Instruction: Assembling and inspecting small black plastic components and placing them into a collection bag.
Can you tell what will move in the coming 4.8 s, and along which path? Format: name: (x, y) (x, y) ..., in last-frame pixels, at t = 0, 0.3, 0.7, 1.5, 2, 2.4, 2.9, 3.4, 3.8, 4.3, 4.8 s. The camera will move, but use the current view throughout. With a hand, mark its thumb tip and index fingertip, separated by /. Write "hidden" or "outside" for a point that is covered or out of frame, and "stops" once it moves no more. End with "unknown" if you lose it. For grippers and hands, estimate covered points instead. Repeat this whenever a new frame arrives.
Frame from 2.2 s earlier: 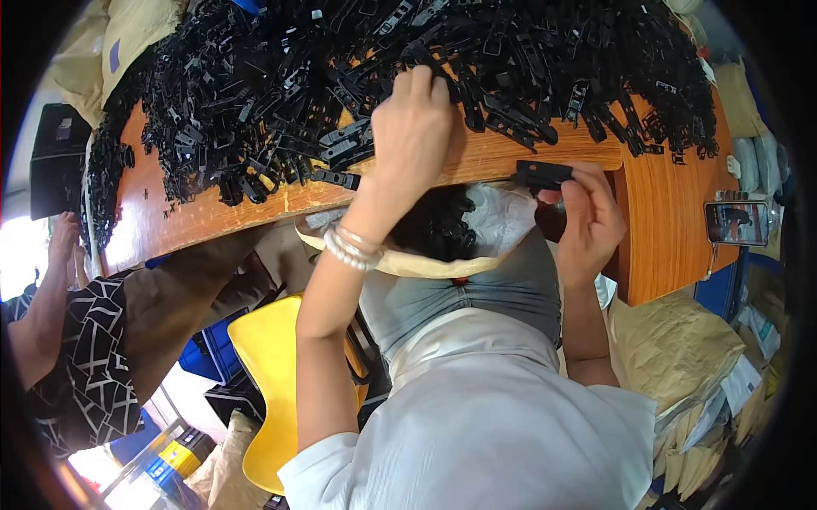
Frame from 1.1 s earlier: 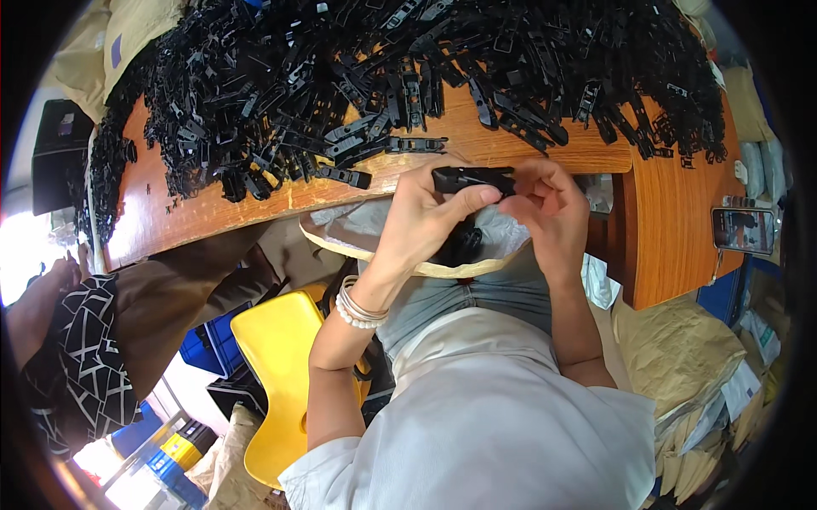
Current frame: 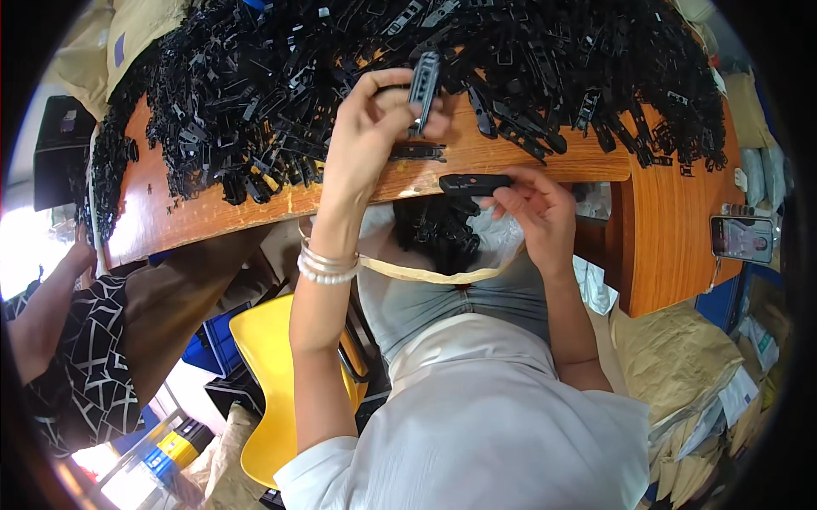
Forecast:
black plastic housing: (475, 185) (472, 198) (481, 211) (476, 214) (469, 221) hidden hidden hidden hidden hidden hidden
long black plastic cover: (423, 92) (460, 142) (471, 169) (468, 192) (457, 208) hidden hidden hidden hidden hidden hidden
black plastic housing: hidden hidden hidden hidden hidden hidden (308, 115) (379, 149) (391, 153) (456, 190) (468, 264)
small black plastic clip: hidden hidden hidden hidden hidden hidden hidden hidden hidden (631, 170) (473, 240)
left hand: (425, 104)/(424, 95) (442, 156)/(456, 135) (442, 167)/(451, 138) (464, 224)/(471, 177) (449, 232)/(449, 188) (267, 108)/(267, 101) (317, 122)/(306, 101) (402, 156)/(397, 124) (412, 163)/(408, 129) (461, 209)/(460, 168) (457, 270)/(486, 241)
right hand: (496, 193)/(494, 175) (501, 201)/(495, 178) (507, 214)/(500, 188) (494, 212)/(498, 171) (494, 223)/(489, 188) (501, 226)/(488, 217) (651, 168)/(656, 161) (655, 150)/(664, 132) (681, 174)/(682, 158) (636, 192)/(636, 178) (498, 264)/(489, 251)

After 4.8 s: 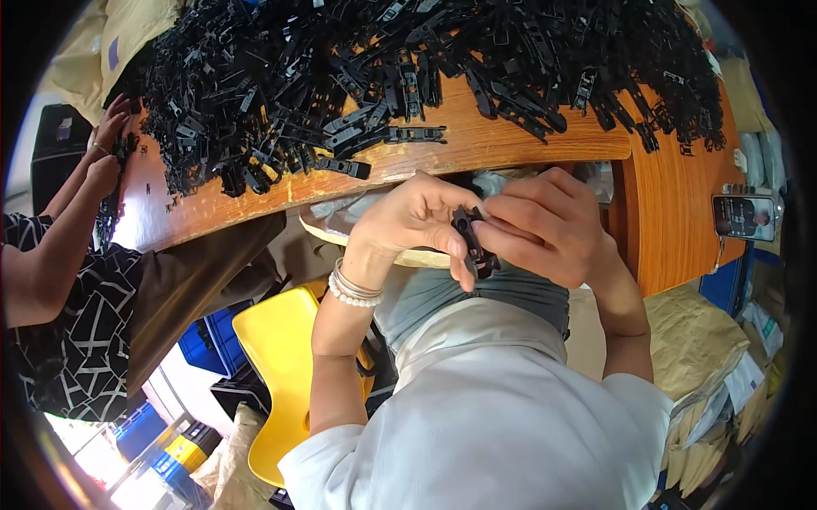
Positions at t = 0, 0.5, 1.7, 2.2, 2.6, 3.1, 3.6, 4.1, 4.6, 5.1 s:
black plastic housing: (472, 242) (469, 204) (563, 171) (494, 171) (491, 173) (481, 174) (468, 183) (486, 174) (459, 178) (457, 152)
black plastic forked insert: (416, 134) (416, 134) (418, 134) (456, 155) (462, 169) (465, 168) (460, 177) hidden hidden hidden
long black plastic cover: hidden hidden hidden hidden hidden hidden hidden hidden outside (373, 25)
left hand: (462, 247)/(489, 220) (471, 231)/(472, 187) (441, 170)/(439, 149) (447, 178)/(436, 155) (456, 190)/(446, 162) (465, 182)/(460, 160) (493, 190)/(487, 193) (448, 22)/(447, 22) (458, 24)/(453, 24) (358, 10)/(356, 13)
right hand: (502, 242)/(494, 227) (494, 229)/(491, 205) (566, 189)/(558, 176) (527, 179)/(516, 171) (526, 167)/(512, 170) (508, 178)/(500, 180) (493, 193)/(492, 171) (513, 184)/(508, 165) (485, 186)/(482, 169) (476, 159)/(476, 147)

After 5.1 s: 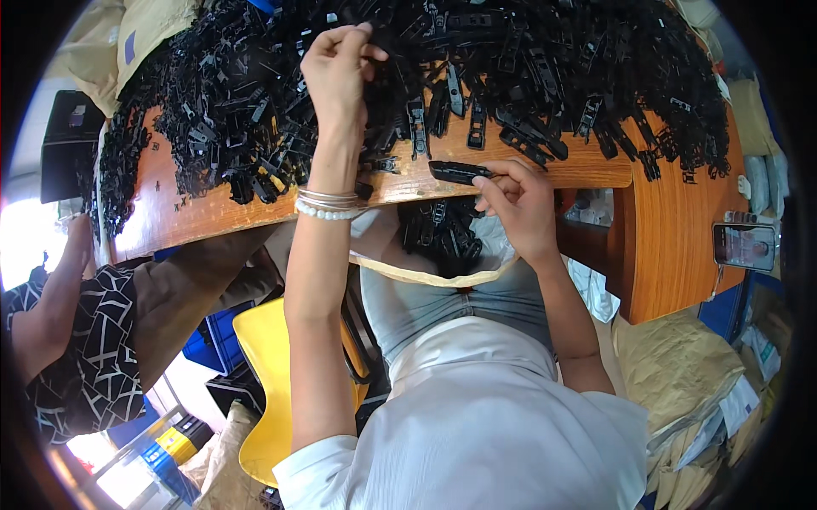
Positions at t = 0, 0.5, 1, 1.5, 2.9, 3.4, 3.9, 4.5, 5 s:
black plastic housing: (461, 173) (462, 196) (468, 214) (463, 220) hidden hidden hidden hidden hidden
long black plastic cover: (386, 43) (440, 164) (458, 193) (457, 207) hidden hidden hidden hidden hidden
black plastic housing: hidden hidden hidden hidden hidden (412, 131) (446, 173) (444, 167) (470, 198)
small black plastic clip: hidden hidden hidden hidden hidden hidden (645, 155) (684, 178) (494, 200)
left hand: (372, 28)/(370, 30) (420, 181)/(431, 136) (463, 232)/(456, 179) (418, 211)/(418, 174) (409, 120)/(412, 105) (412, 121)/(403, 122) (440, 167)/(441, 157) (451, 174)/(450, 166) (477, 218)/(446, 155)
right hand: (479, 182)/(480, 170) (497, 204)/(494, 177) (487, 209)/(486, 170) (484, 240)/(478, 205) (527, 231)/(518, 228) (622, 185)/(619, 175) (653, 154)/(656, 144) (691, 173)/(685, 172) (504, 214)/(501, 201)

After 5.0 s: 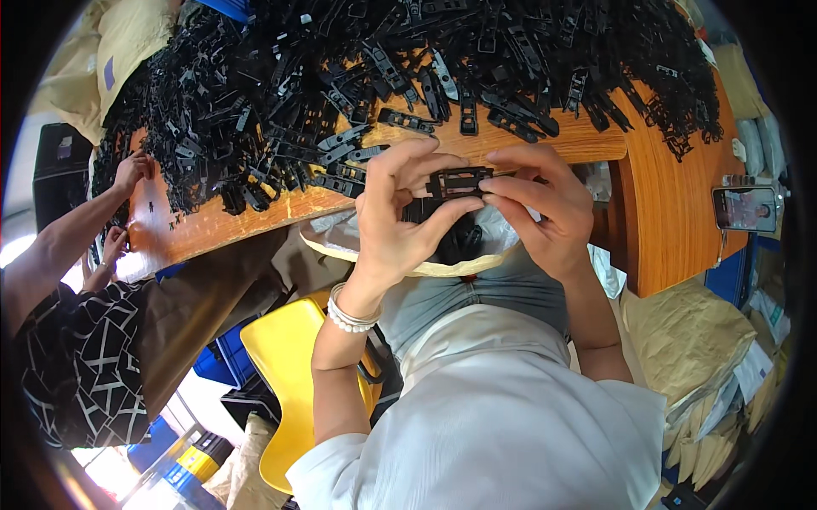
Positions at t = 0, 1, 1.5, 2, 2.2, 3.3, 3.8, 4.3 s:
black plastic housing: (460, 182) (490, 162) (468, 181) (491, 171) (484, 183) (470, 178) (470, 172) (471, 159)
black plastic forked insert: (468, 112) (464, 145) (457, 175) hidden hidden hidden hidden hidden
long black plastic cover: hidden hidden hidden hidden hidden outside (400, 40) (386, 111)
left hand: (469, 203)/(430, 140) (444, 146)/(445, 157) (491, 184)/(484, 190) (445, 60)/(446, 60) (434, 8)/outside (462, 4)/(456, 3) (399, 42)/(387, 37) (389, 123)/(389, 100)
right hand: (497, 196)/(492, 182) (513, 173)/(510, 161) (498, 188)/(497, 171) (514, 180)/(508, 161) (507, 190)/(503, 171) (494, 185)/(486, 171) (494, 176)/(487, 163) (494, 163)/(486, 146)

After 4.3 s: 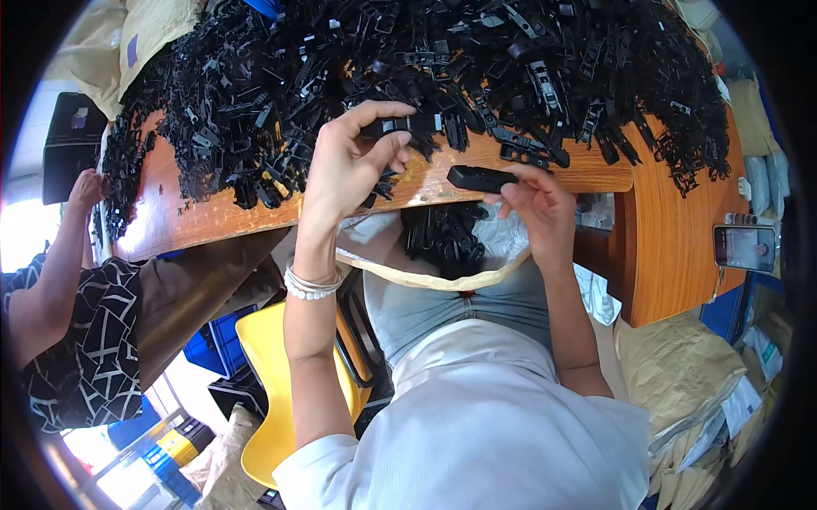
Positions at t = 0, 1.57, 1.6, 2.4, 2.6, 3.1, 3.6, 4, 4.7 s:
black plastic housing: (483, 180) (467, 232) (468, 236) hidden hidden hidden hidden hidden hidden
long black plastic cover: (406, 125) (459, 211) (463, 213) hidden hidden hidden hidden hidden hidden
black plastic housing: hidden (381, 171) (381, 171) (388, 162) (380, 157) (432, 171) (473, 241) (460, 251) (469, 197)
small black plastic clip: hidden hidden hidden hidden hidden (674, 172) (479, 223) hidden hidden
black plastic forked insert: (349, 195) (349, 195) (349, 195) (349, 195) (349, 195) (349, 195) (349, 195) (349, 195) (362, 214)
left hand: (408, 137)/(410, 115) (467, 250)/(458, 204) (467, 251)/(459, 206) (389, 170)/(383, 152) (397, 165)/(383, 151) (437, 186)/(426, 171) (464, 201)/(498, 215) (456, 215)/(485, 235) (367, 220)/(358, 199)
right hand: (504, 186)/(498, 168) (490, 228)/(492, 196) (491, 228)/(492, 197) (548, 209)/(540, 195) (649, 172)/(651, 163) (668, 166)/(674, 165) (497, 228)/(492, 215) (489, 253)/(480, 236) (493, 207)/(490, 195)

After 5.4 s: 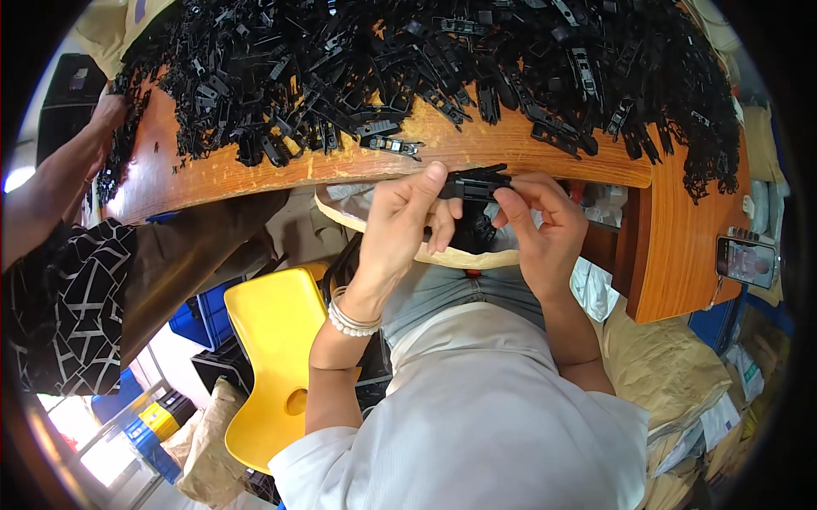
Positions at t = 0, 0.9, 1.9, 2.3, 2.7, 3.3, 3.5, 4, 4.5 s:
black plastic housing: (477, 190) (508, 162) (495, 161) (489, 162) (488, 157) (514, 161) (502, 180) (500, 186) (489, 193)
long black plastic cover: hidden hidden hidden hidden hidden (454, 51) (495, 140) (489, 162) (483, 180)
left hand: (440, 167)/(454, 208) (472, 118)/(467, 114) outside outside outside (429, 52)/(448, 33) (461, 142)/(474, 117) (452, 209)/(480, 154) (475, 217)/(475, 170)
right hand: (499, 198)/(502, 194) (529, 171)/(523, 152) (511, 175)/(510, 158) (503, 178)/(503, 163) (502, 171)/(502, 156) (536, 177)/(534, 150) (533, 185)/(531, 156) (520, 202)/(526, 170) (513, 196)/(512, 163)

